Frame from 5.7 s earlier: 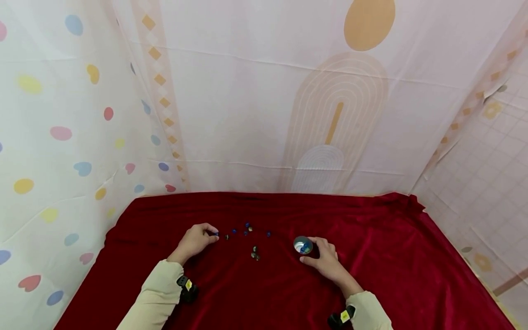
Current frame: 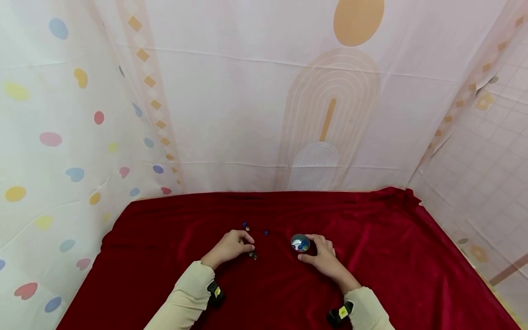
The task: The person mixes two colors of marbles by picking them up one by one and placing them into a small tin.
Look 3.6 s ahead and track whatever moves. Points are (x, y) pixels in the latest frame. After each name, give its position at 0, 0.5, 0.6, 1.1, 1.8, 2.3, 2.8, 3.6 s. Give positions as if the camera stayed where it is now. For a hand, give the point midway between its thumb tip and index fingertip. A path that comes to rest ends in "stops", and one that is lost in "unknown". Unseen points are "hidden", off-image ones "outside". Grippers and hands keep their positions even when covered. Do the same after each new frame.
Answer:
green marble: (252, 246) (253, 247) (253, 247) (254, 242) (274, 236) (288, 236) (296, 238) hidden
left hand: (243, 244) (242, 247) (242, 247) (243, 243) (263, 235) (276, 235) (285, 237) (274, 235)

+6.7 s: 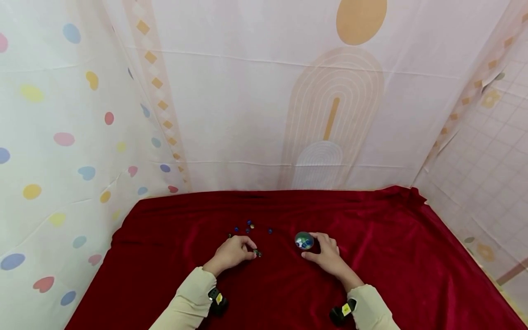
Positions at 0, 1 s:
green marble: (255, 251) (272, 237)
left hand: (245, 251) (262, 237)

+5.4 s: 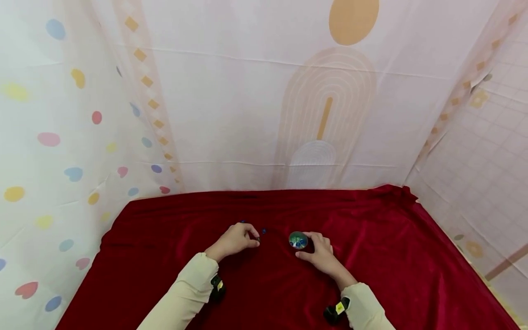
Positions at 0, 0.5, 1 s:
green marble: (258, 240) (276, 235) (292, 236)
left hand: (248, 241) (265, 235) (281, 236)

